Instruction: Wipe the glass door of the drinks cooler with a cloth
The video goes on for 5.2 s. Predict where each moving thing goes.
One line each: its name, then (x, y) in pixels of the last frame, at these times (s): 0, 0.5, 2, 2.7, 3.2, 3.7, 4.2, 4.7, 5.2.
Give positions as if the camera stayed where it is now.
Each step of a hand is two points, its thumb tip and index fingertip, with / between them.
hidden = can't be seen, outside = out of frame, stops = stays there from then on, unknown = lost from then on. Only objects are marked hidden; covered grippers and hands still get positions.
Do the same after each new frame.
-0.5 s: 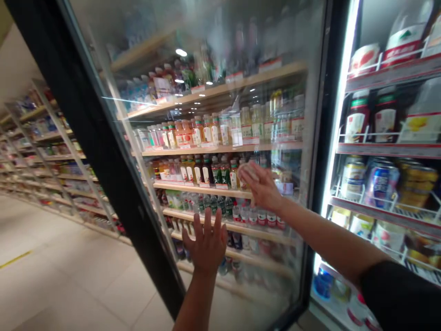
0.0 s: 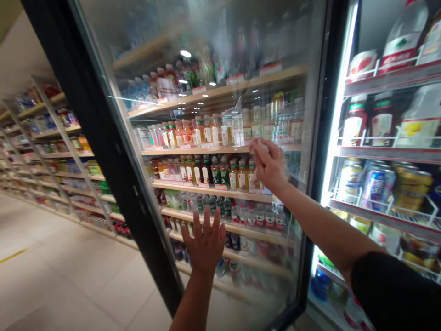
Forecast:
small pale wiping cloth: (258, 148) (292, 153) (253, 182) (254, 149) (242, 138) (215, 141) (195, 162) (205, 153) (240, 164)
right hand: (258, 161)/(252, 149) (285, 163)/(286, 149) (257, 189)/(246, 177) (257, 164)/(246, 148) (247, 157)/(234, 137) (218, 160)/(200, 143) (205, 174)/(182, 163) (219, 152)/(195, 148) (249, 169)/(232, 167)

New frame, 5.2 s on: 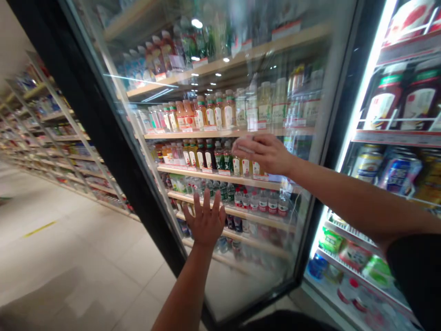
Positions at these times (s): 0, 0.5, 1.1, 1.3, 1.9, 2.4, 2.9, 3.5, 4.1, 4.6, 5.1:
small pale wiping cloth: (243, 147) (271, 126) (302, 140) (281, 186) (251, 197) (252, 203) (265, 181) (262, 168) (249, 200) (253, 203) (244, 203)
right hand: (253, 153)/(234, 151) (276, 138)/(259, 131) (301, 153)/(296, 139) (287, 189)/(274, 189) (258, 204)/(244, 200) (255, 213)/(241, 209) (267, 191)/(256, 181) (262, 180)/(255, 167) (253, 206)/(241, 200) (257, 209)/(246, 204) (247, 211)/(235, 204)

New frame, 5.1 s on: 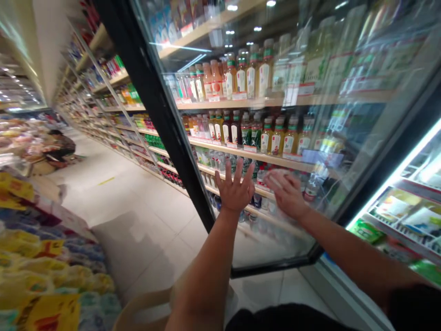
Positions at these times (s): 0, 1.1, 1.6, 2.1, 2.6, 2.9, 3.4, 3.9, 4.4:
small pale wiping cloth: (276, 179) (272, 162) (283, 152) (299, 143) (310, 147) (284, 170) (287, 146) (259, 127) (222, 143)
left hand: (251, 181)/(253, 166) (250, 182)/(250, 165) (250, 180)/(251, 165) (248, 177)/(250, 163) (248, 177)/(251, 162) (248, 178)/(251, 164) (245, 180)/(245, 166) (243, 187)/(243, 176) (239, 190)/(239, 178)
right hand: (276, 187)/(266, 179) (274, 174)/(262, 161) (281, 165)/(272, 151) (294, 158)/(289, 140) (303, 163)/(303, 147) (288, 178)/(277, 167) (282, 164)/(278, 149) (259, 151)/(253, 133) (233, 158)/(215, 147)

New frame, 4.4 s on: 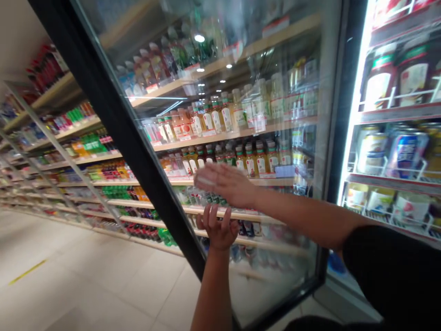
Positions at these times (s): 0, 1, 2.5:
small pale wiping cloth: (206, 177) (293, 195) (245, 204)
left hand: (233, 222)/(230, 209) (231, 208)/(234, 194) (246, 217)/(250, 206)
right hand: (219, 190)/(200, 184) (291, 201)/(290, 186) (247, 222)/(245, 197)

